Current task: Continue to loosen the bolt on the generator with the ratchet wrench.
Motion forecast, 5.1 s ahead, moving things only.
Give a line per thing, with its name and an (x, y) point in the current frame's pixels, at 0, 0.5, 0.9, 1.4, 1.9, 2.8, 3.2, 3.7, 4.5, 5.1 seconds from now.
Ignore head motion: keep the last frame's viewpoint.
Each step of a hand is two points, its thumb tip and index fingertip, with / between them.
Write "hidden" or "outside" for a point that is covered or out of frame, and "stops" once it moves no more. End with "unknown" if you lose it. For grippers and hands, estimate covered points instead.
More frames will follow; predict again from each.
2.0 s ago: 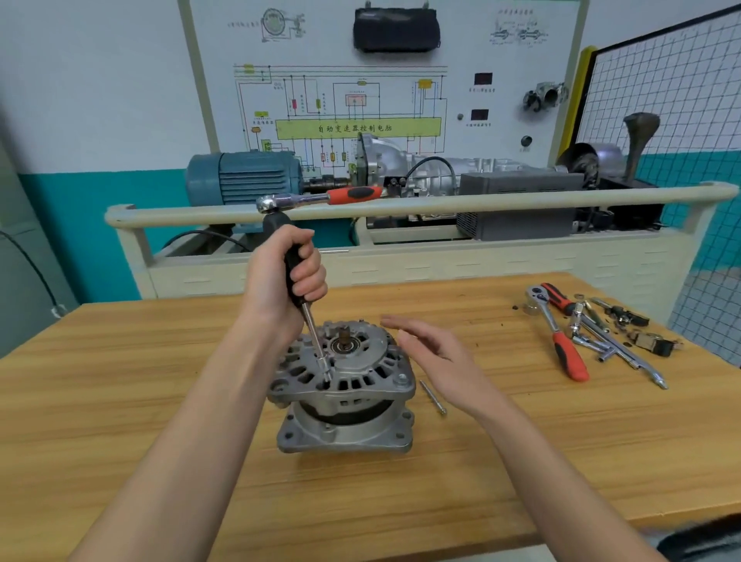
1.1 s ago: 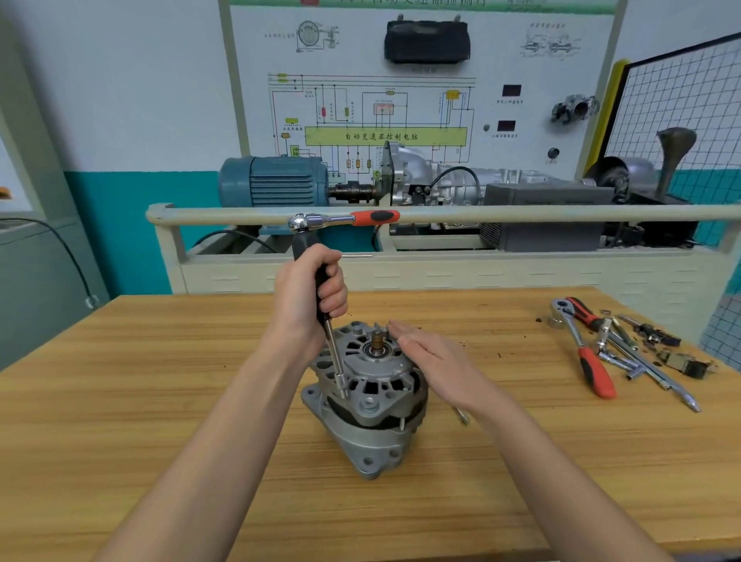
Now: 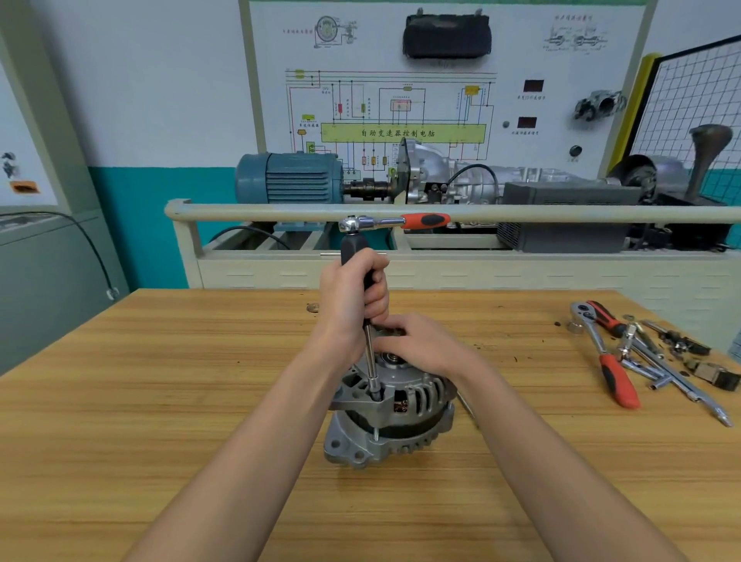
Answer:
ratchet wrench with red handle and black socket extension: (353, 241) (356, 247) (372, 254) (371, 255) (372, 266) (360, 254) (358, 257) (375, 249) (382, 253) (367, 257)
silver generator (alternator): (389, 397) (386, 409) stops
left hand: (385, 263)/(374, 282) (393, 271)/(370, 295) (417, 283)/(369, 308) (412, 281)/(373, 306) (429, 294)/(395, 312) (400, 275)/(366, 289) (409, 278)/(374, 293) (416, 274)/(374, 286) (431, 285)/(384, 299) (403, 270)/(392, 284)
right hand: (364, 336)/(359, 325) (365, 345)/(356, 333) (362, 347)/(371, 357) (472, 251)/(439, 197) (498, 233)/(517, 310) (489, 187)/(497, 266) (488, 193)/(508, 275) (495, 193)/(512, 248) (473, 195)/(494, 242) (433, 230)/(442, 311)

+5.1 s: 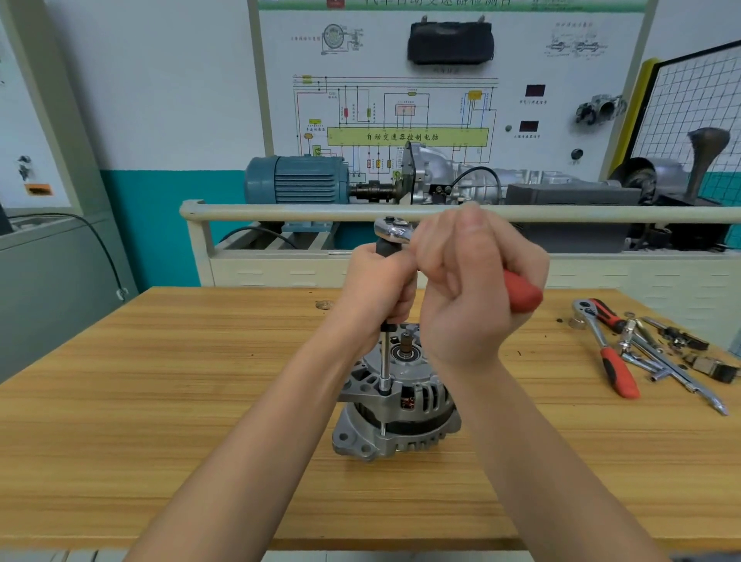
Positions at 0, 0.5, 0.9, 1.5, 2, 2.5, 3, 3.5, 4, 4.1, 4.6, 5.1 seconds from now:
left hand: (415, 261)/(407, 272) (435, 265)/(395, 278) (417, 262)/(399, 284) (432, 268)/(389, 279) (410, 260)/(398, 266) (438, 269)/(394, 278) (414, 263)/(396, 273) (441, 271)/(390, 283) (415, 265)/(395, 277) (416, 271)/(387, 281) (424, 263)/(387, 275) (427, 269)/(400, 279)
right hand: (451, 215)/(460, 283) (488, 184)/(504, 232) (467, 211)/(484, 282) (486, 184)/(501, 230) (451, 231)/(449, 287) (497, 193)/(509, 237) (453, 212)/(477, 274) (489, 189)/(504, 234) (447, 211)/(472, 274) (469, 199)/(492, 260) (503, 187)/(519, 238) (494, 185)/(521, 251)

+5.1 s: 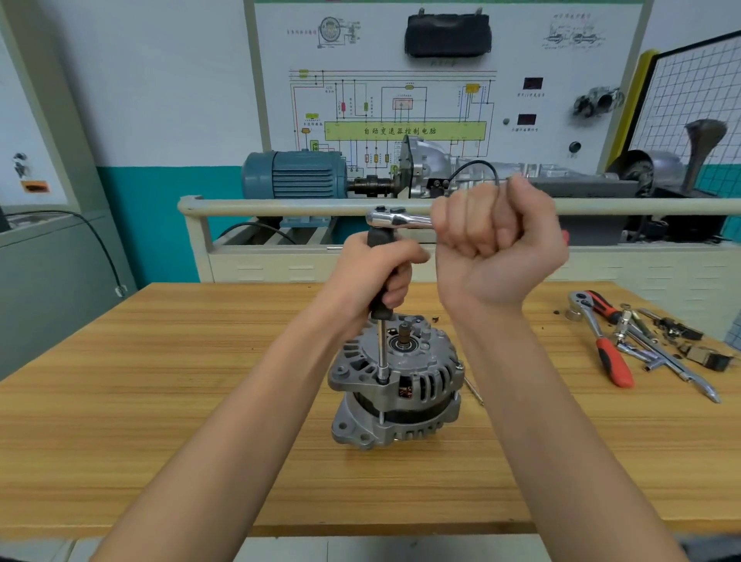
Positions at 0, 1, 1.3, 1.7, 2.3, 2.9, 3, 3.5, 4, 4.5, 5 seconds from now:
left hand: (423, 261)/(396, 270) (426, 255)/(395, 269) (421, 254)/(382, 270) (402, 252)/(388, 261) (420, 250)/(377, 264) (424, 262)/(386, 277) (427, 263)/(382, 280) (417, 255)/(394, 261) (429, 253)/(381, 270) (418, 253)/(389, 265) (415, 247)/(383, 261)
right hand: (487, 176)/(513, 240) (495, 176)/(512, 231) (487, 175)/(504, 224) (432, 204)/(452, 263) (490, 176)/(503, 225) (487, 169)/(510, 228) (489, 172)/(503, 223) (445, 198)/(462, 254) (483, 173)/(498, 219) (457, 191)/(485, 252) (488, 171)/(505, 229)

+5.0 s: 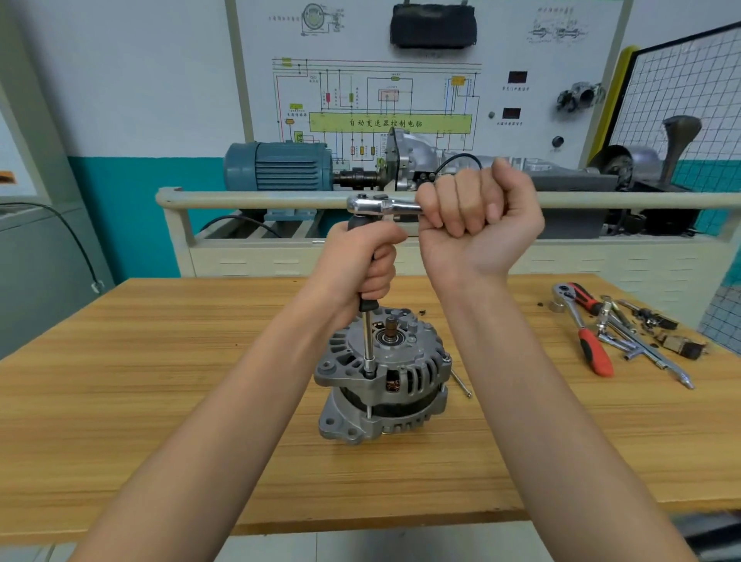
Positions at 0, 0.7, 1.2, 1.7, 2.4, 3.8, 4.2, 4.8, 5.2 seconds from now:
left hand: (403, 239)/(369, 253) (422, 251)/(376, 264) (400, 247)/(376, 259) (406, 235)/(366, 256) (425, 249)/(382, 261) (397, 241)/(377, 251) (422, 246)/(375, 263) (412, 248)/(375, 262) (416, 231)/(376, 255)
right hand: (477, 161)/(493, 220) (479, 169)/(492, 216) (437, 179)/(457, 245) (478, 160)/(493, 215) (494, 165)/(508, 218) (431, 186)/(457, 251) (486, 166)/(498, 215) (459, 175)/(490, 243) (493, 168)/(507, 226)

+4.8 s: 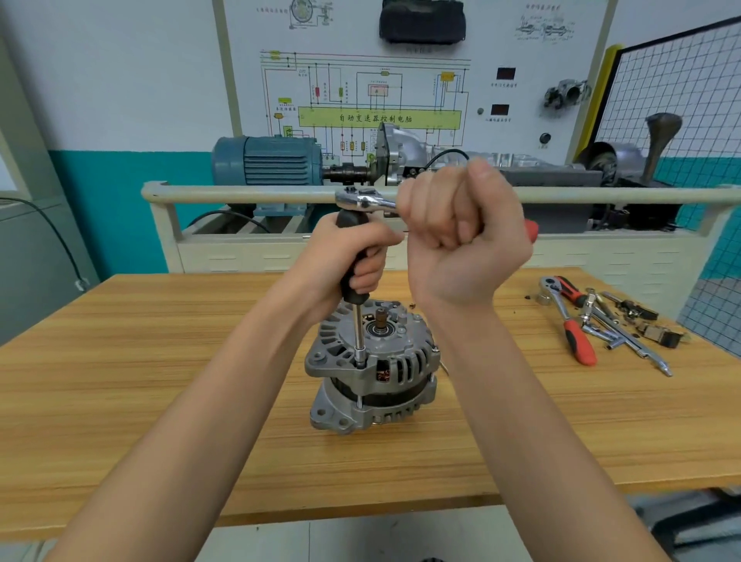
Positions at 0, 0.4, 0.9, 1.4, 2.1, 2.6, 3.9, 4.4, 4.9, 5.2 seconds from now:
left hand: (401, 239)/(365, 252) (405, 222)/(365, 245) (396, 230)/(366, 241) (397, 225)/(372, 240) (411, 226)/(374, 243) (391, 231)/(369, 235) (407, 234)/(362, 250) (399, 235)/(370, 246) (398, 233)/(362, 246) (392, 234)/(371, 247)
right hand: (445, 164)/(475, 230) (478, 159)/(492, 215) (450, 152)/(476, 220) (465, 158)/(487, 223) (476, 156)/(489, 205) (438, 165)/(460, 230) (474, 158)/(489, 210) (468, 157)/(491, 223) (469, 155)/(490, 219) (433, 169)/(454, 235)

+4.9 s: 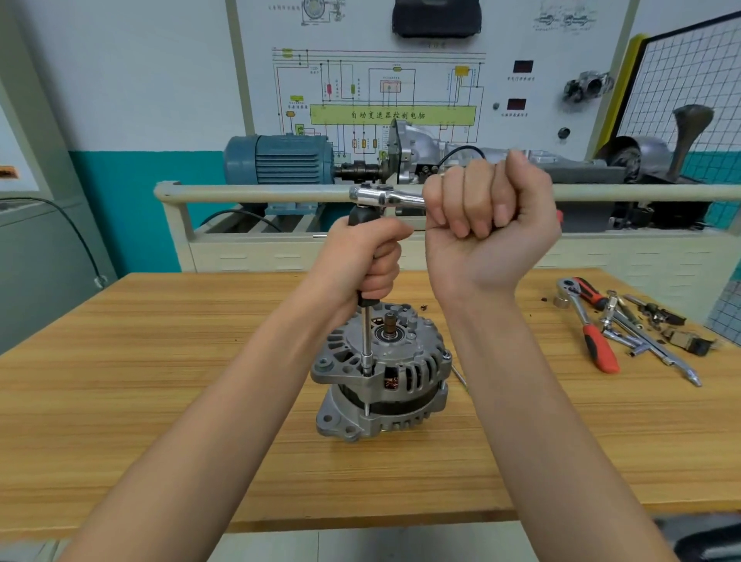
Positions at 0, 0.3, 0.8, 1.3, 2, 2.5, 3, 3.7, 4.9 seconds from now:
left hand: (408, 235)/(369, 251) (402, 236)/(379, 251) (408, 225)/(378, 252) (418, 239)/(382, 253) (390, 224)/(380, 232) (423, 239)/(374, 254) (406, 239)/(378, 249) (397, 221)/(378, 234) (421, 236)/(386, 252)
right hand: (485, 153)/(508, 222) (445, 169)/(468, 242) (491, 154)/(507, 215) (484, 155)/(513, 227) (427, 183)/(444, 253) (486, 154)/(501, 205) (454, 164)/(484, 236) (439, 180)/(455, 254) (501, 150)/(513, 212)

